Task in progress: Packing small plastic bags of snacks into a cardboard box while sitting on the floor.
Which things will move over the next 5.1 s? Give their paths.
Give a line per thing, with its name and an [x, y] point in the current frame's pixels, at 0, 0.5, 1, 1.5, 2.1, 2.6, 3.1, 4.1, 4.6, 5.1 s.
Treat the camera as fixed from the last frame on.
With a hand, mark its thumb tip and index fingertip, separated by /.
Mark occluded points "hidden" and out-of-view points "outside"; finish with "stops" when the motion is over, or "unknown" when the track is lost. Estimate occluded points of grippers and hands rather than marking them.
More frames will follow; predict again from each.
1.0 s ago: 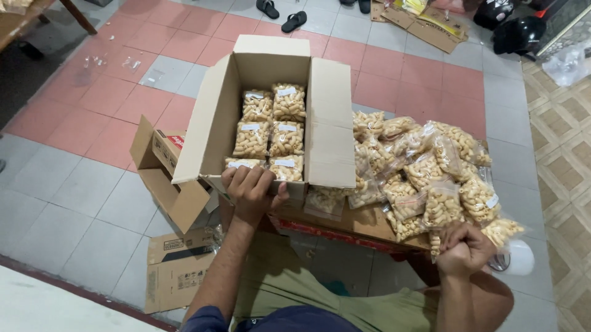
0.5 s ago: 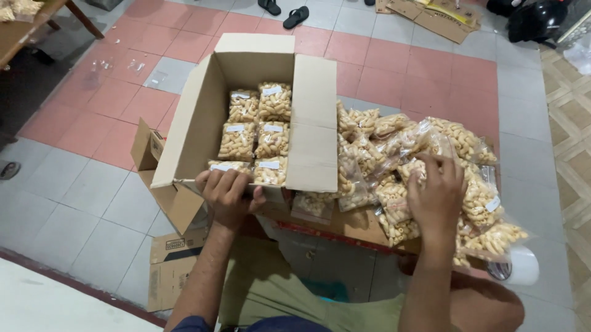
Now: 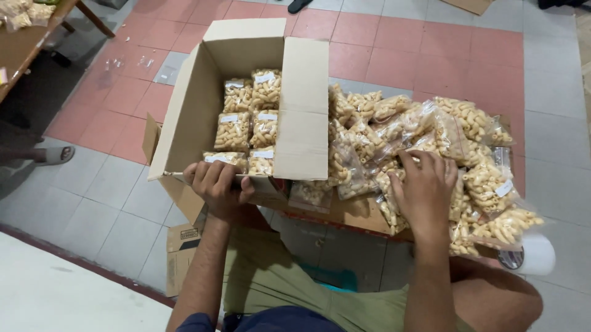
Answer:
clear plastic bag of snacks: hidden hidden [435, 188] [434, 189] [408, 179] [396, 192] [413, 186] [442, 174] [435, 184] [418, 185]
left hand: [248, 179]/[236, 179] [248, 180]/[234, 179] [243, 175]/[236, 178] [247, 175]/[238, 176] [257, 175]/[245, 175] [397, 211]/[395, 167] [399, 171]/[394, 165] [418, 189]/[421, 172] [416, 181]/[416, 174] [405, 182]/[399, 179]
right hand: [394, 177]/[401, 155] [428, 186]/[425, 170] [458, 176]/[454, 161] [478, 173]/[463, 162] [415, 179]/[455, 159] [410, 193]/[443, 174] [415, 196]/[464, 181] [454, 182]/[446, 167] [442, 191]/[472, 172] [414, 199]/[422, 184]

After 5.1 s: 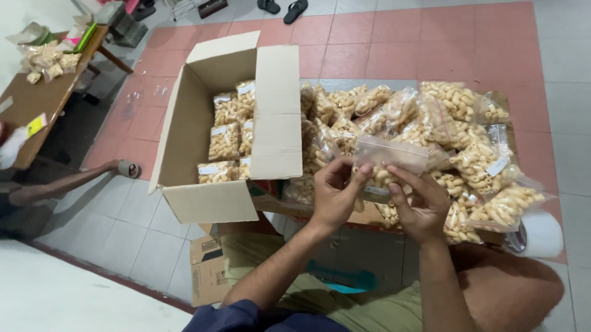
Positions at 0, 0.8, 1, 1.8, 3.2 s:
clear plastic bag of snacks: [386, 169] [385, 178] [382, 183] [397, 192] [285, 224]
left hand: [369, 167]/[366, 164] [364, 171]/[362, 176] [363, 171]/[362, 176] [382, 214]/[382, 175] [256, 243]/[260, 197]
right hand: [385, 184]/[390, 167] [362, 194]/[391, 169] [363, 201]/[389, 176] [400, 208]/[425, 178] [315, 268]/[318, 202]

